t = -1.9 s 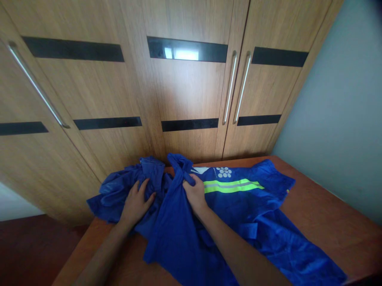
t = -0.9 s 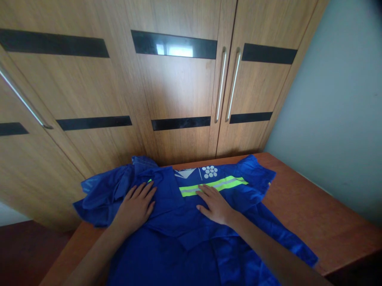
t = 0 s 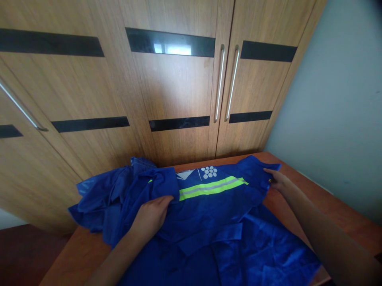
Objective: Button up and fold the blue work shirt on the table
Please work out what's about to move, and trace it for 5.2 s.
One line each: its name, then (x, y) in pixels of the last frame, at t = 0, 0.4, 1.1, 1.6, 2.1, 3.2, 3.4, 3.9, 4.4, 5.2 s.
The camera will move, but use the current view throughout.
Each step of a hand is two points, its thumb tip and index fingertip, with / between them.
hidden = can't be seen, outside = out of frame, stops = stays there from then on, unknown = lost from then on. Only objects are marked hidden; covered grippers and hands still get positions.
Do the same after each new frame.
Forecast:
bright blue short-sleeved shirt with reflective stripe: (206, 230) (206, 233) (202, 233) (203, 229) (203, 222) (204, 214) (203, 216) (211, 213) (236, 200) (226, 201)
left hand: (165, 206)/(173, 201) (163, 222)/(174, 216) (177, 190)/(179, 176) (172, 178)/(173, 168) (164, 182)/(168, 175) (161, 254)/(175, 250) (153, 271)/(177, 255) (215, 228)/(217, 205) (251, 218)/(247, 195) (190, 229)/(196, 231)

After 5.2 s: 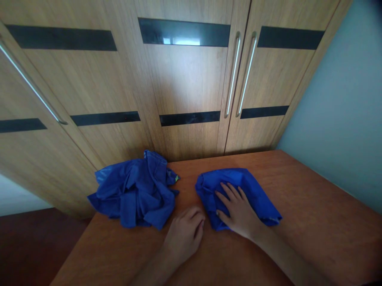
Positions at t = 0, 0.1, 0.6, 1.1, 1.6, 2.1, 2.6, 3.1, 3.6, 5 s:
bright blue short-sleeved shirt with reflective stripe: (238, 197) (246, 188) (256, 169) (260, 170) stops
dark blue buttoned work shirt with reflective stripes: (136, 191) (136, 191) (136, 191) (137, 192) (158, 199) (199, 222) (183, 215) (190, 216) (184, 207) (187, 211)
left hand: (200, 222)/(206, 225) (201, 226)/(208, 228) (200, 226)/(209, 227) (136, 179)/(122, 168) (152, 189)/(148, 183) (179, 201)/(179, 207) (126, 189)/(128, 188) (145, 196)/(143, 186) (204, 240)/(214, 219) (142, 205)/(138, 192)
right hand: (219, 211)/(216, 193) (228, 199)/(225, 185) (238, 175)/(238, 169) (216, 195)/(214, 183) (228, 186)/(229, 176) (213, 193)/(212, 185) (234, 182)/(233, 178) (234, 184)/(233, 178) (230, 195)/(226, 178) (182, 261)/(180, 245)

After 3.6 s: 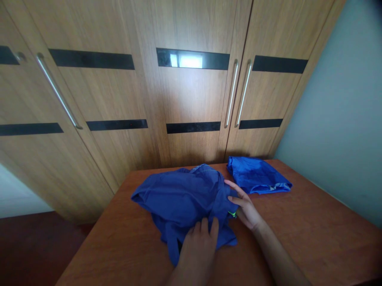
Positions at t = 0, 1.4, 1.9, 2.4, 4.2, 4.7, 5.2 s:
dark blue buttoned work shirt with reflective stripes: (188, 205) (191, 207) (168, 182) (190, 194) (190, 223) (190, 229) (187, 239)
left hand: (205, 239)/(214, 220) (150, 204)/(146, 191) (57, 201)/(56, 198) (121, 179)/(122, 172) (165, 236)/(169, 211) (156, 260)/(156, 282) (149, 249)/(153, 227)
right hand: (229, 197)/(226, 181) (185, 256)/(184, 242) (237, 141)/(236, 148) (215, 134)/(213, 129) outside (227, 217)/(225, 207) (239, 196)/(243, 190)

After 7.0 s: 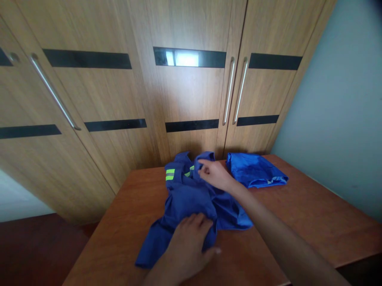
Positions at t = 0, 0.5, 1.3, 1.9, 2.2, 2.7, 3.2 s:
dark blue buttoned work shirt with reflective stripes: (192, 205) (195, 203) (184, 218) (184, 217) (183, 216) (176, 220) (177, 221)
left hand: (214, 246)/(214, 226) (169, 220)/(174, 211) (129, 227)/(136, 213) (180, 236)/(178, 229) (173, 218)/(173, 217) (146, 221)/(149, 216) (172, 220)/(170, 215)
right hand: (203, 172)/(198, 167) (230, 194)/(231, 184) (216, 223)/(204, 198) (210, 221)/(204, 225) (211, 220)/(204, 221) (214, 215)/(208, 214) (215, 215)/(209, 212)

